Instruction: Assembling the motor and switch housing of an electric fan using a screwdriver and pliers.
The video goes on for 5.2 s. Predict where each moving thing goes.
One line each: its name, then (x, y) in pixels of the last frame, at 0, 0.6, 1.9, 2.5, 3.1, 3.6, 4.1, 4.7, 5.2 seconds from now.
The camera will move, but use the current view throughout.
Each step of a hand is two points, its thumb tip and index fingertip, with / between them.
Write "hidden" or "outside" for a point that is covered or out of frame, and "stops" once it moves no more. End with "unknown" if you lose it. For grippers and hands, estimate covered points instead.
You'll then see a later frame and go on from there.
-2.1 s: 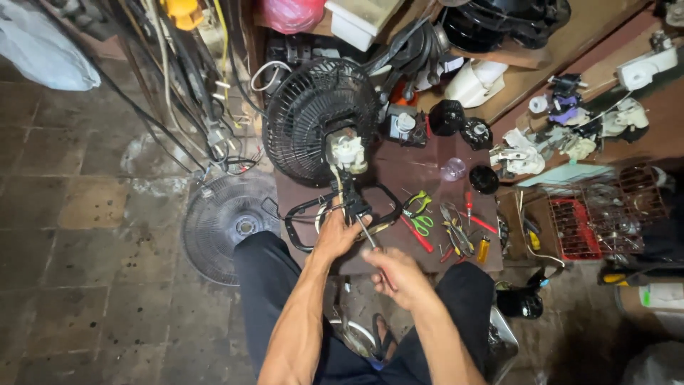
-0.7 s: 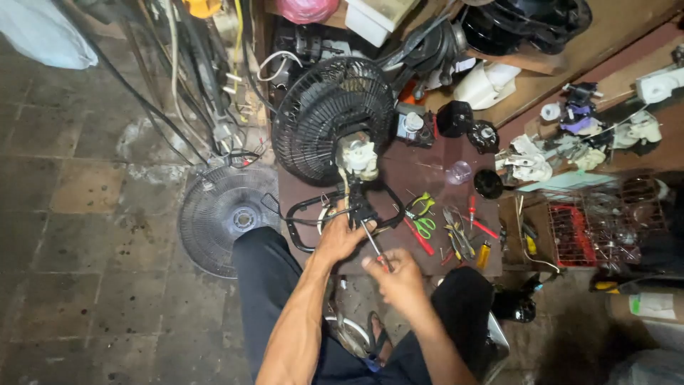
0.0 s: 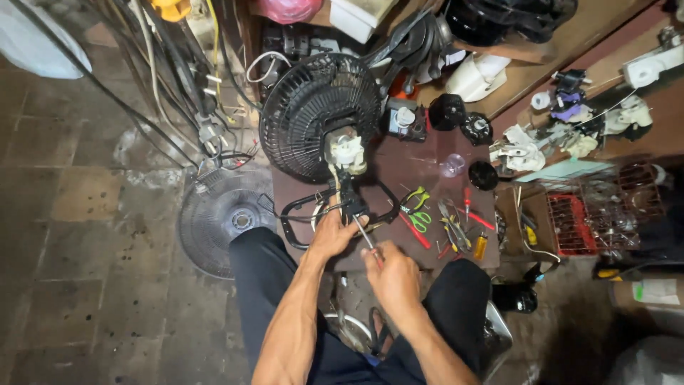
left hand: (365, 224)/(342, 200) (366, 219)/(343, 196) (370, 220)/(353, 200) (368, 217)/(355, 194) (361, 221)/(346, 188) (367, 217)/(354, 192) (359, 219)/(343, 190) (363, 221)/(349, 194) (355, 223)/(348, 206)
right hand: (363, 256)/(377, 262) (369, 243)/(374, 252) (370, 229)/(369, 240) (372, 215)/(370, 227) (367, 215)/(366, 227) (366, 216)/(362, 226) (366, 214)/(367, 222) (367, 214)/(360, 228) (368, 215)/(366, 228)

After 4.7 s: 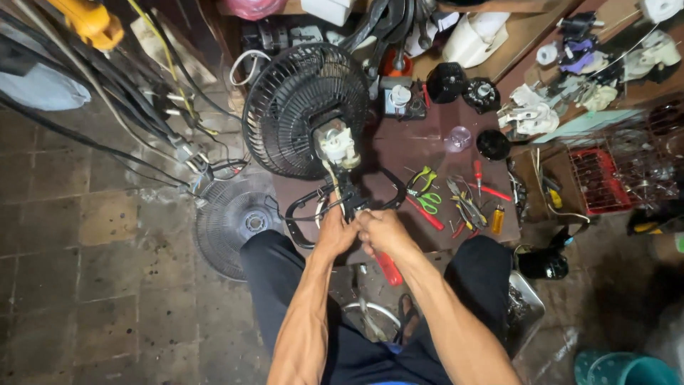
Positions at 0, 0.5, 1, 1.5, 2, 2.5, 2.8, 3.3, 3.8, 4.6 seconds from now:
black electric fan: (316, 128) (316, 130) (313, 137) (303, 137) (319, 145) (337, 141) (341, 138) (348, 143) stops
long red-handled screwdriver: (379, 255) (384, 251) (420, 320) (415, 252) (412, 236) (412, 233) stops
small black wired switch housing: hidden hidden hidden hidden hidden hidden (329, 199) (329, 199) (329, 199) (328, 215)
left hand: (361, 218)/(344, 192) (355, 221)/(346, 204) (364, 226)/(349, 196) (360, 224)/(349, 201) (363, 234)/(350, 205) (367, 233)/(347, 197) (367, 227)/(346, 190) (368, 227)/(353, 209) (344, 245)/(328, 211) (348, 240)/(345, 235)
right hand: (362, 212)/(357, 227) (364, 213)/(363, 226) (420, 306)/(415, 301) (413, 256)/(411, 241) (410, 248)/(401, 231) (408, 240)/(404, 232) (409, 238)/(404, 232) (408, 237)/(404, 228) (406, 237)/(402, 227) (386, 248)/(387, 238)

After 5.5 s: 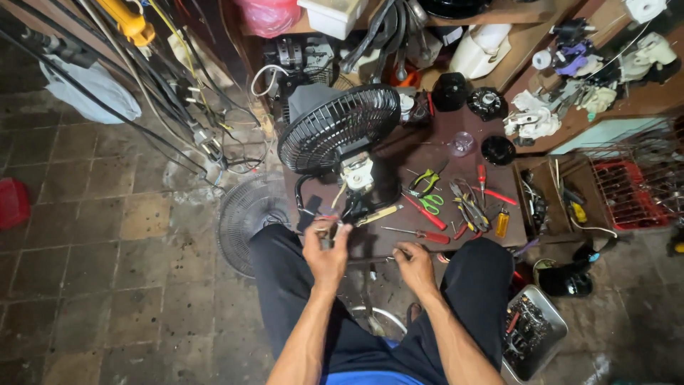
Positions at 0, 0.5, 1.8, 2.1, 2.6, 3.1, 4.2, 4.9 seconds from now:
small black wired switch housing: (312, 209) (368, 247) (396, 256) (394, 262) (386, 246) (379, 240) (333, 234) (339, 242)
left hand: (350, 222)/(333, 225) (370, 252)/(371, 252) (346, 246)/(339, 243) (348, 246)/(341, 242) (335, 240)/(329, 238) (337, 234)/(331, 234) (306, 224)/(309, 229) (332, 233)/(330, 228)
right hand: (395, 253)/(395, 247) (380, 258)/(388, 231) (407, 250)/(404, 238) (410, 245)/(395, 246) (374, 258)/(392, 230) (368, 251)/(387, 227) (319, 249)/(342, 220) (342, 245)/(348, 224)

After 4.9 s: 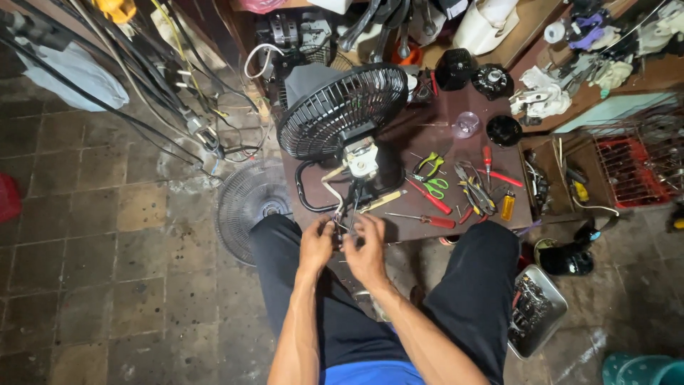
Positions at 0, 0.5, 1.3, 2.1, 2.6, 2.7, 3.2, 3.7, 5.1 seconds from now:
small black wired switch housing: (344, 236) (358, 244) (376, 234) (381, 239) (388, 236) (388, 233) (397, 230) (393, 231) (404, 220)
left hand: (335, 225)/(333, 220) (355, 217)/(352, 221) (346, 226)/(346, 235) (355, 229)/(354, 216) (366, 234)/(360, 230) (369, 231)/(362, 229) (387, 253)/(376, 226) (378, 237)/(375, 232) (380, 230)/(382, 225)
right hand: (346, 237)/(352, 215) (346, 254)/(360, 228) (366, 244)/(381, 216) (388, 240)/(390, 215) (397, 235)/(394, 214) (399, 233)/(396, 212) (413, 224)/(408, 218) (406, 238)/(402, 212) (399, 226)/(413, 203)

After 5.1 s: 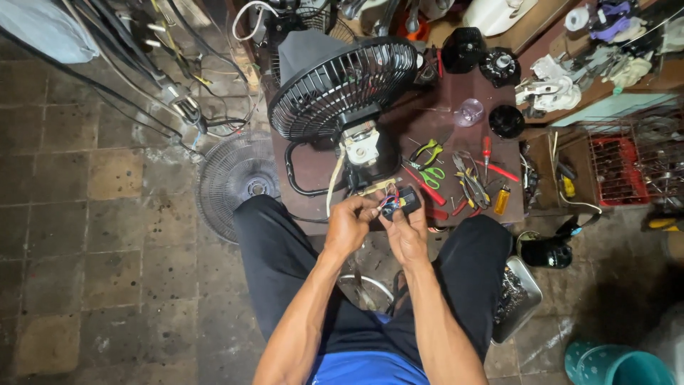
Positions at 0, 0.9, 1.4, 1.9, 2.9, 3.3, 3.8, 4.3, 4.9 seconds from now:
right hand: (396, 210)/(411, 186) (392, 213)/(406, 194) (397, 205)/(397, 195) (381, 212)/(390, 206) (377, 218)/(382, 208) (393, 196)/(385, 203) (397, 196)/(390, 202) (404, 195)/(396, 193) (406, 191)/(397, 194)

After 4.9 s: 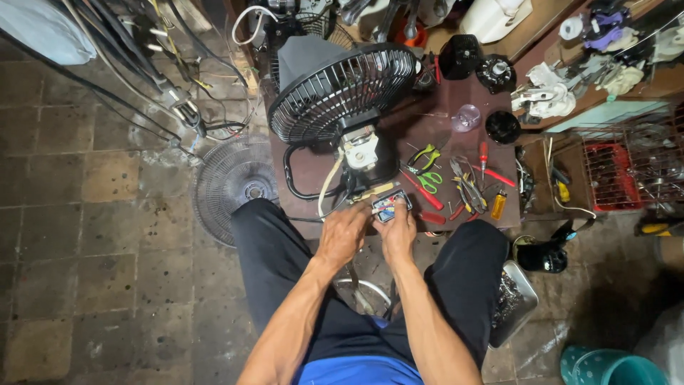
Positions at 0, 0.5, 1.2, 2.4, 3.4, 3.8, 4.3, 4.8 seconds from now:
small black wired switch housing: (391, 205) (384, 205) (383, 206) (373, 211) (365, 212) (356, 209) stops
left hand: (370, 218)/(373, 211) (359, 216)/(366, 206) (367, 216)/(363, 214) (350, 221)/(355, 215) (351, 223)/(352, 209) (347, 220)/(338, 201) stops
right hand: (402, 196)/(393, 198) (392, 196)/(386, 198) (394, 195)/(386, 198) (364, 224)/(379, 195) (350, 225)/(362, 205) (348, 221)/(359, 203) stops

